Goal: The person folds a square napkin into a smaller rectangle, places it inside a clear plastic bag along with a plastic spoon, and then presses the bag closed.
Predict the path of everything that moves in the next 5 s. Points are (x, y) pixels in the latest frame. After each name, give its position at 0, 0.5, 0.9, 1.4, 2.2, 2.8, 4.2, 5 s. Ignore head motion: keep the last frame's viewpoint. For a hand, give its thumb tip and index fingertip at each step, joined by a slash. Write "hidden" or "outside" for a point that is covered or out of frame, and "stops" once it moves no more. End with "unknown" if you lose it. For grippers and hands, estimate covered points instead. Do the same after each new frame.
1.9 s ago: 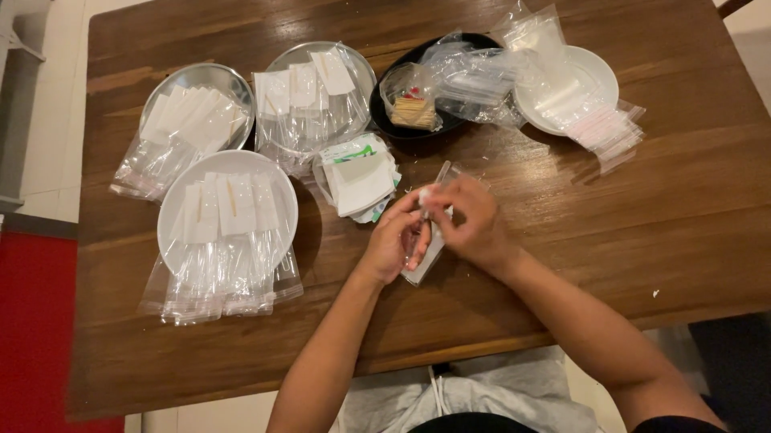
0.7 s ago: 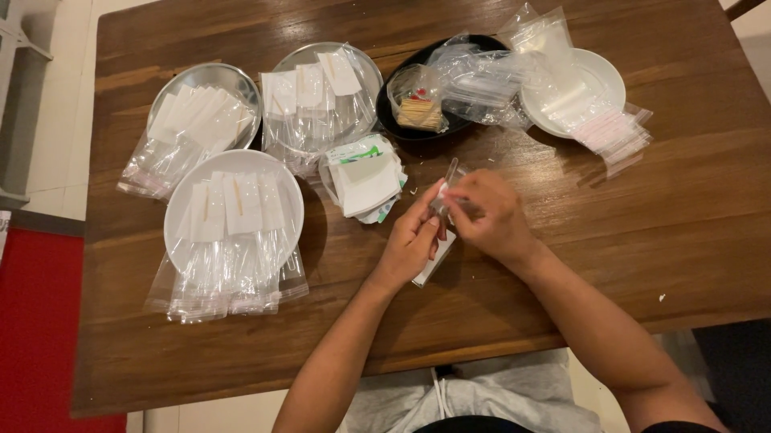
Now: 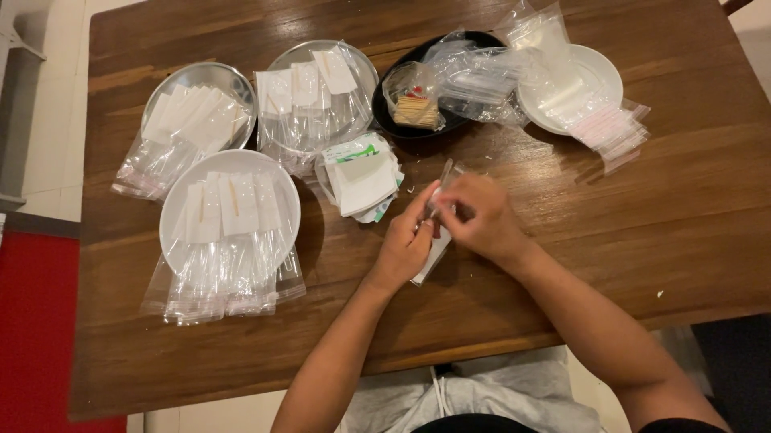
clear plastic bag with napkin and toothpick: (440, 241) (440, 241) (440, 241) (440, 241) (440, 241) (440, 241) (465, 219) (474, 241)
clear plastic spoon: (435, 198) (436, 203) (441, 203) (432, 199) (429, 195) (420, 190) (525, 164) (530, 149)
small crumpled tissue wad: (437, 194) (451, 178) (455, 173) (434, 195) (432, 193) (454, 217) (514, 164) (514, 164)
left hand: (426, 225)/(438, 181) (427, 228)/(441, 185) (430, 230)/(444, 187) (428, 225)/(437, 183) (423, 221)/(433, 181) (415, 212)/(419, 173) (467, 229)/(457, 199) (466, 226)/(447, 217)
right hand: (431, 204)/(434, 201) (449, 185)/(449, 185) (453, 179)/(456, 176) (427, 203)/(433, 203) (432, 199)/(432, 198) (449, 225)/(453, 214) (561, 122)/(553, 132) (567, 115)/(559, 125)

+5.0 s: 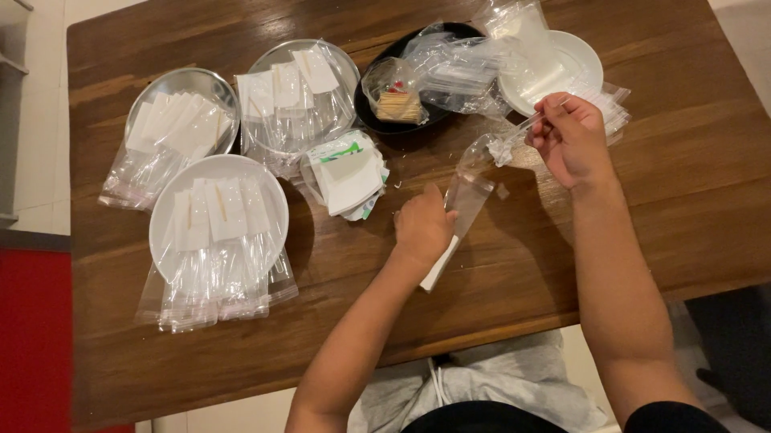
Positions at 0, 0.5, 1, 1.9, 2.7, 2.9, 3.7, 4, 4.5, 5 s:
clear plastic bag with napkin and toothpick: (455, 229) (426, 241) (424, 246) (433, 242) (431, 242) (430, 242) (418, 240) (413, 233) (402, 237) (410, 278)
clear plastic spoon: (512, 135) (489, 157) (474, 166) (475, 169) (455, 203) (449, 214) (429, 223) (421, 219) (410, 221) (424, 256)
left hand: (454, 215)/(435, 207) (428, 207)/(434, 213) (440, 220)/(439, 218) (441, 218)/(441, 217) (438, 210)/(446, 219) (430, 203)/(443, 217) (428, 196)/(443, 212) (415, 191)/(434, 203) (402, 193)/(418, 201) (403, 263)/(410, 257)
right hand: (547, 98)/(540, 108) (523, 104)/(513, 124) (515, 109)/(503, 130) (495, 124)/(492, 139) (464, 154)/(457, 161) (460, 157)/(448, 171) (432, 187)/(438, 197) (421, 200)/(428, 194) (413, 206)/(418, 202) (438, 223)/(437, 219)

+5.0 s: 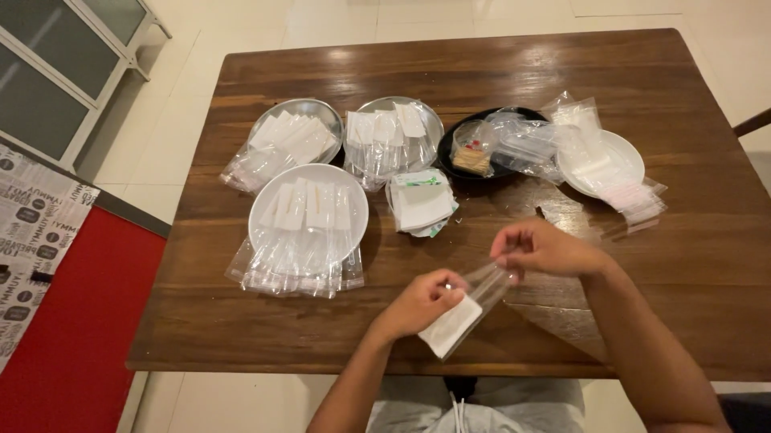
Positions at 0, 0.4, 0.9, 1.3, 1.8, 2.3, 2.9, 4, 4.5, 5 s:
clear plastic bag with napkin and toothpick: (467, 308) (461, 121) (420, 114) (412, 130) stops
white paper napkin: (423, 204) (423, 204) (423, 204) (423, 204) (423, 204) (423, 204) (411, 205) (370, 180) (378, 194) (458, 242)
left hand: (462, 293)/(467, 291) (424, 300)/(427, 294) (431, 300)/(433, 297) (434, 303)/(436, 299) (433, 303)/(434, 300) (414, 249)/(420, 237) (397, 208)/(396, 201) (342, 176)/(347, 179) (348, 181)/(354, 184) (433, 202)/(423, 190)
right hand: (499, 266)/(499, 263) (520, 118)/(518, 118) (428, 119)/(440, 113) (422, 162)/(428, 147) (434, 225)/(435, 208) (428, 184)/(433, 188) (426, 186)/(425, 182) (420, 190)/(422, 187) (421, 220)/(418, 195) (471, 241)/(483, 186)

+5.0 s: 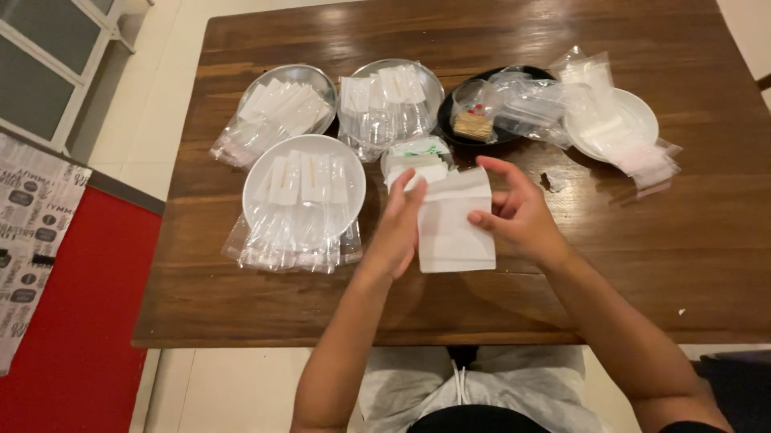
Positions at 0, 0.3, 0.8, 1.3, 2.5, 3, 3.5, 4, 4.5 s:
white paper napkin: (455, 221) (482, 238) (487, 235) (493, 242) (483, 247) (477, 239) (484, 261) stops
left hand: (427, 178)/(416, 165) (463, 243)/(457, 204) (461, 245)/(470, 233) (474, 245)/(482, 235) (467, 248)/(461, 237) (458, 235)/(469, 239) (484, 247)/(489, 246) (476, 250)/(484, 245) (487, 263)/(484, 242)
right hand: (470, 219)/(482, 159) (502, 235)/(508, 194) (492, 250)/(496, 228) (501, 233)/(494, 210) (499, 239)/(502, 233) (469, 264)/(468, 250) (488, 258)/(492, 237) (487, 257)/(488, 241) (503, 256)/(490, 253)

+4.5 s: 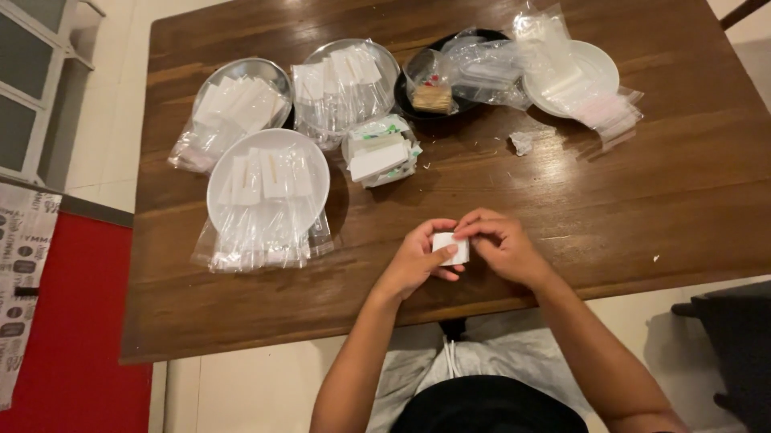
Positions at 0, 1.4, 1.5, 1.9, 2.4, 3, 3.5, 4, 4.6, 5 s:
white paper napkin: (451, 248) (457, 213) (455, 210) (438, 184) (425, 183) (452, 200) (442, 195) (438, 188) (449, 163) (444, 140)
left hand: (457, 247)/(453, 226) (465, 226)/(473, 220) (462, 222)/(466, 212) (448, 189)/(444, 180) (432, 186)/(429, 179) (457, 206)/(447, 190) (444, 194)/(456, 187) (441, 190)/(437, 178) (436, 181)/(435, 181) (453, 194)/(442, 160)
right hand: (470, 238)/(456, 237) (421, 48)/(413, 48) (428, 19)/(423, 18) (488, 163)/(500, 135) (427, 226)/(436, 153) (451, 211)/(455, 174) (442, 196)/(439, 191) (440, 192)/(436, 177) (455, 175)/(456, 160) (455, 156)/(442, 137)

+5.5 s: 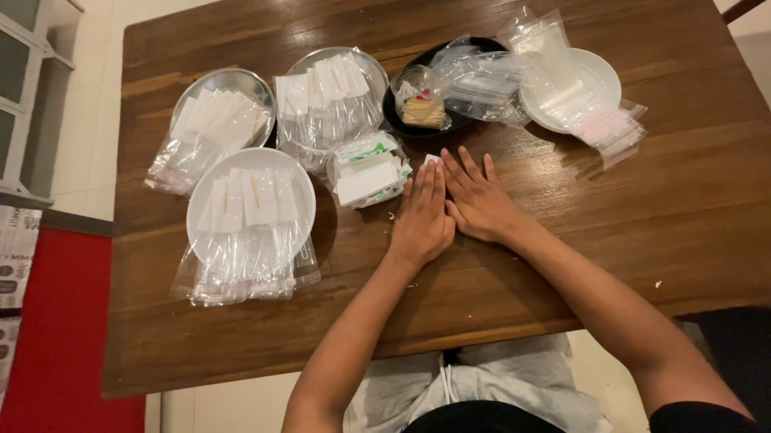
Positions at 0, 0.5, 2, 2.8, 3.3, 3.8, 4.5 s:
left hand: (444, 214)/(441, 166) (441, 251)/(417, 210) (410, 317)/(350, 260) (343, 303)/(381, 261) (430, 333)/(427, 298) (441, 296)/(430, 293) (415, 277)/(418, 271)
right hand: (446, 204)/(438, 163) (461, 189)/(460, 152) (639, 280)/(700, 262) (460, 306)/(439, 304) (442, 71)/(451, 91) (473, 304)/(474, 278) (438, 303)/(439, 282)

